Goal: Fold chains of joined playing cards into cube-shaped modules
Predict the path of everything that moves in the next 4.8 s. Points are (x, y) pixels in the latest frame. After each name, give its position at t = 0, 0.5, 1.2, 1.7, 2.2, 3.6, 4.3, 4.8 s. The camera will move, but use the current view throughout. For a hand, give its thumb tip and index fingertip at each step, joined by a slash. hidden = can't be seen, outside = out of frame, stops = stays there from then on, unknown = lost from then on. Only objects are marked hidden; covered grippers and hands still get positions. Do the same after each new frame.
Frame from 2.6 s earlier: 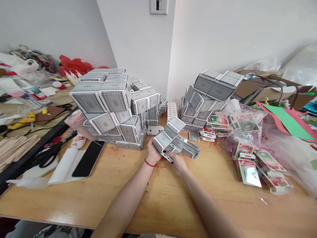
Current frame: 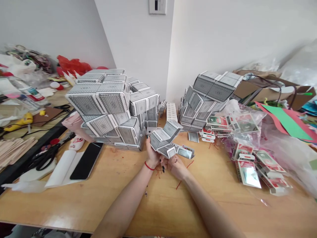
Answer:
chain of joined playing cards: (168, 140) (170, 135) (167, 138) (177, 148) (173, 154) (170, 153) (168, 154) (167, 154)
left hand: (150, 136)/(163, 138) (158, 138)/(169, 142) (163, 148)/(158, 144) (169, 134)/(170, 124) (165, 127)/(168, 126) (158, 127)/(162, 128) (157, 130)/(162, 130) (158, 131)/(163, 132)
right hand: (171, 160)/(164, 160) (170, 145)/(174, 137) (169, 144)/(170, 134) (180, 137)/(179, 130) (179, 135)/(179, 137) (174, 141)/(173, 141) (173, 144)/(172, 144) (173, 144)/(173, 146)

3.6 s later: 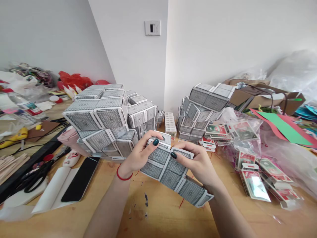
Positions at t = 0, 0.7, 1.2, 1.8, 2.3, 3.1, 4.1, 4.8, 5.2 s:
chain of joined playing cards: (171, 169) (169, 170) (168, 170) (167, 170) (169, 173) (169, 166) (168, 154) (165, 148) (169, 156)
left hand: (157, 141)/(162, 141) (156, 144)/(161, 144) (157, 145)/(162, 146) (153, 137)/(159, 140) (158, 138)/(161, 142) (154, 133)/(160, 134) (154, 132)/(160, 135) (149, 144)/(152, 138) (153, 141)/(157, 137)
right hand: (174, 155)/(173, 155) (173, 158)/(172, 158) (174, 158)/(174, 160) (175, 157)/(178, 164) (175, 157)/(176, 163) (183, 152)/(179, 144) (181, 140)/(181, 134) (174, 153)/(178, 138) (179, 149)/(180, 151)

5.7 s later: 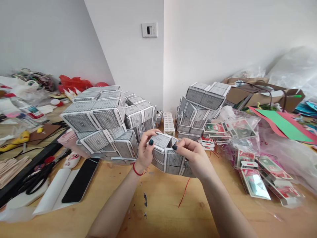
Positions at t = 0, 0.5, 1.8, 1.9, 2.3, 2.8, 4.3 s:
left hand: (153, 141)/(157, 137) (157, 146)/(159, 139) (149, 139)/(151, 136) (148, 138)/(151, 136) (148, 137)/(152, 135) (149, 140)/(157, 140) (154, 140)/(162, 141)
right hand: (175, 149)/(181, 152) (172, 147)/(178, 152) (175, 150)/(172, 144) (175, 150)/(173, 146) (176, 150)/(172, 147) (173, 154)/(169, 150) (172, 146)/(176, 147)

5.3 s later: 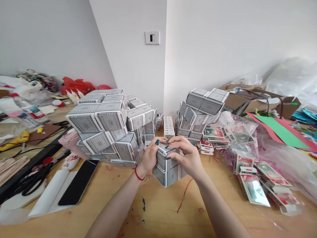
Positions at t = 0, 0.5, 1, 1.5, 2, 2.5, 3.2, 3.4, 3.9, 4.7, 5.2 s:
chain of joined playing cards: (167, 165) (169, 168) (163, 146) (166, 130) (171, 131) (176, 134) (169, 137) (170, 136) (169, 136) (173, 137) (171, 134)
left hand: (159, 141)/(167, 145) (168, 151)/(166, 145) (141, 138)/(140, 134) (158, 138)/(153, 128) unknown
right hand: (167, 155)/(168, 150) (172, 145)/(173, 147) (173, 157)/(170, 161) (178, 141)/(176, 129) (181, 138)/(183, 131) (174, 142)/(178, 137) (170, 149)/(168, 139) (171, 149)/(169, 139) (172, 149)/(170, 141) (169, 152)/(167, 145) (172, 148)/(170, 145)

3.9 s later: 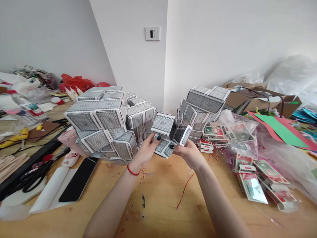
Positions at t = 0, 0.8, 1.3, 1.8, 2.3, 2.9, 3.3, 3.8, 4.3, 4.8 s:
chain of joined playing cards: (168, 134) (172, 135) (171, 132) (168, 131) (164, 130) stops
left hand: (161, 137)/(163, 130) (163, 138)/(163, 129) (154, 133)/(158, 129) stops
right hand: (172, 147)/(170, 139) (168, 150)/(167, 143) (172, 146)/(170, 143) (176, 144)/(167, 138) (169, 145)/(165, 134) stops

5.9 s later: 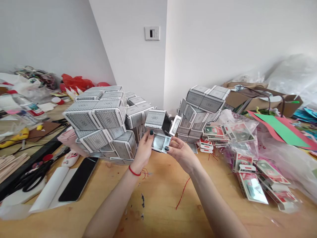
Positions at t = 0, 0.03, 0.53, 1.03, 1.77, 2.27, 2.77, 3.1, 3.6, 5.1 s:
chain of joined playing cards: (162, 130) (162, 130) (160, 130) (159, 129) (167, 133) (173, 136) (167, 133) (161, 130) (170, 142) (160, 163)
left hand: (153, 132)/(157, 128) (153, 132)/(157, 128) (152, 132)/(157, 129) (151, 132)/(156, 128) (159, 137)/(159, 128) (163, 142)/(160, 130) (161, 138)/(163, 130) (155, 134)/(160, 130) unknown
right hand: (167, 148)/(167, 137) (167, 148)/(167, 137) (165, 147)/(167, 135) (163, 153)/(165, 135) (174, 140)/(168, 133) (178, 140)/(169, 142) (174, 140)/(167, 134) (170, 141)/(167, 132) (179, 144)/(183, 125) (175, 152)/(173, 154)

